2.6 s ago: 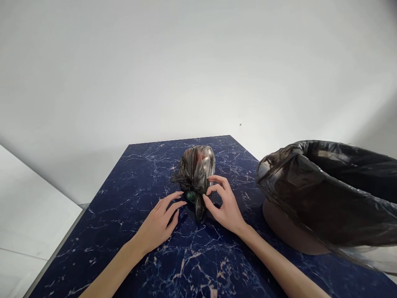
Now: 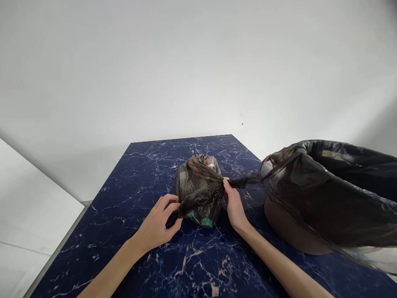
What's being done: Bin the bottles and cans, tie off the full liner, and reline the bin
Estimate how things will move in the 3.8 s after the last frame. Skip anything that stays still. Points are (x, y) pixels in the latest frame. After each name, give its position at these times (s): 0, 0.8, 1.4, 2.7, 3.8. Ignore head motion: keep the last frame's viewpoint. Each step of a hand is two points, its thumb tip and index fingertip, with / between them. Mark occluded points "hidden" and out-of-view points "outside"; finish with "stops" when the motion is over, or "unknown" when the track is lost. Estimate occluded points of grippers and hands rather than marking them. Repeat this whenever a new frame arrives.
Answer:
black plastic bag: (200, 190) (189, 189) (182, 189) (173, 201) (169, 200)
left hand: (180, 214)/(183, 210) (142, 184)/(150, 183) (172, 224)/(175, 214) (154, 225)/(162, 208) (176, 250)/(176, 218)
right hand: (225, 182)/(213, 180) (220, 181)/(216, 188) (203, 219)/(202, 216) (224, 183)/(225, 189) (227, 180)/(226, 178)

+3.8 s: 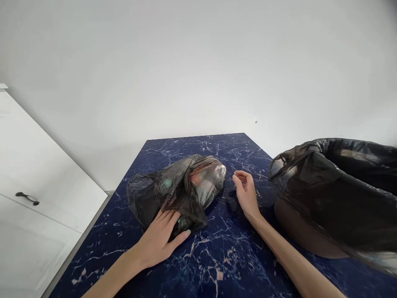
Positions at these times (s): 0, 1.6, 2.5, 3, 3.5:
black plastic bag: (180, 190) (179, 211) (182, 202) (179, 206) (179, 206)
clear water bottle with teal cap: hidden hidden hidden (101, 183) (114, 178)
left hand: (185, 234)/(186, 207) (173, 239)/(173, 214) unknown
right hand: (235, 175)/(235, 174) (224, 182)/(226, 180) (219, 194)/(224, 172) stops

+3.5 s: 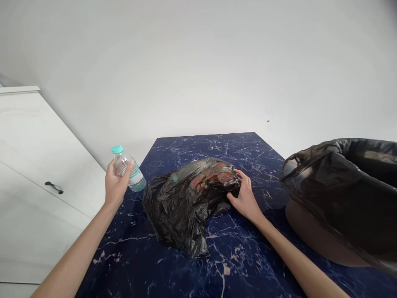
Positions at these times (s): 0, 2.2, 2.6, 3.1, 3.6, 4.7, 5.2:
black plastic bag: (187, 200) (188, 195) (189, 195) (189, 197) (191, 200) (201, 195) (202, 197)
orange soda can: hidden hidden (113, 203) (111, 201) (122, 196) stops
left hand: (134, 161)/(122, 156) (168, 194)/(171, 177) (117, 203)/(109, 191) (120, 197)/(110, 190) (130, 196)/(106, 193) (200, 214)/(196, 185) (204, 225)/(207, 200)
right hand: (229, 192)/(234, 172) (223, 190)/(230, 196) (235, 179)/(237, 186) (234, 180)/(236, 187) (234, 179)/(234, 189) (238, 177)/(240, 186) (237, 177)/(239, 186)

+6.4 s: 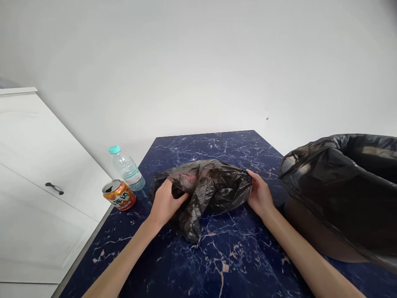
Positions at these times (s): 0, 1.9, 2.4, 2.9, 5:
black plastic bag: (203, 190) (205, 202) (204, 202) (205, 201) (208, 202)
orange soda can: (184, 182) hidden (98, 218) (104, 215) (106, 220)

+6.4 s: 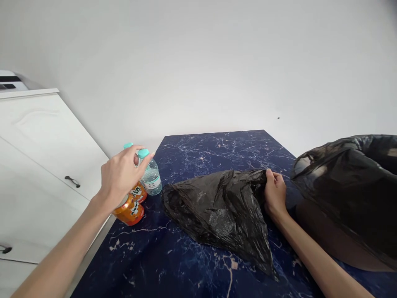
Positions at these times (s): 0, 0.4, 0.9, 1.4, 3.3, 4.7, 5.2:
black plastic bag: (222, 211) (223, 211) (224, 212) (227, 211) (233, 257) (218, 209) (210, 212)
left hand: (152, 155)/(145, 153) (143, 157)/(135, 153) (185, 201)/(178, 206) (183, 192)/(175, 186) (168, 210)/(171, 208) (218, 199)/(217, 184) (209, 207)/(210, 186)
right hand: (268, 169)/(265, 175) (267, 169)/(265, 175) (266, 168)/(264, 175) (271, 181)/(269, 189) (332, 292)/(313, 255) (258, 259)/(255, 225) (267, 220)/(268, 206)

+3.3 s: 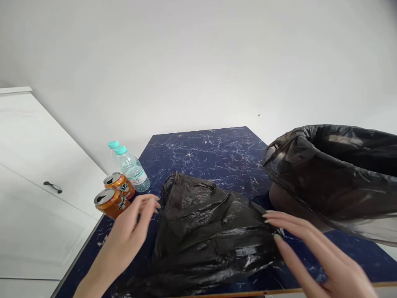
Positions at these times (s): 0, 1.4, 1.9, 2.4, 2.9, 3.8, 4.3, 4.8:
black plastic bag: (208, 233) (200, 198) (194, 203) (193, 207) (194, 210) (196, 215) (197, 218) (198, 236)
left hand: (152, 201)/(156, 201) (200, 189)/(201, 177) (193, 198)/(195, 180) (199, 211)/(200, 186) (199, 220)/(200, 189) (189, 191)/(188, 178) (163, 287)/(174, 228) (129, 265)/(147, 259)
right hand: (280, 247)/(269, 222) (234, 236)/(229, 207) (243, 204)/(245, 193) (256, 201)/(262, 198) (236, 198)/(240, 192) (215, 224)/(215, 199) (227, 262)/(216, 225) (244, 288)/(227, 258)

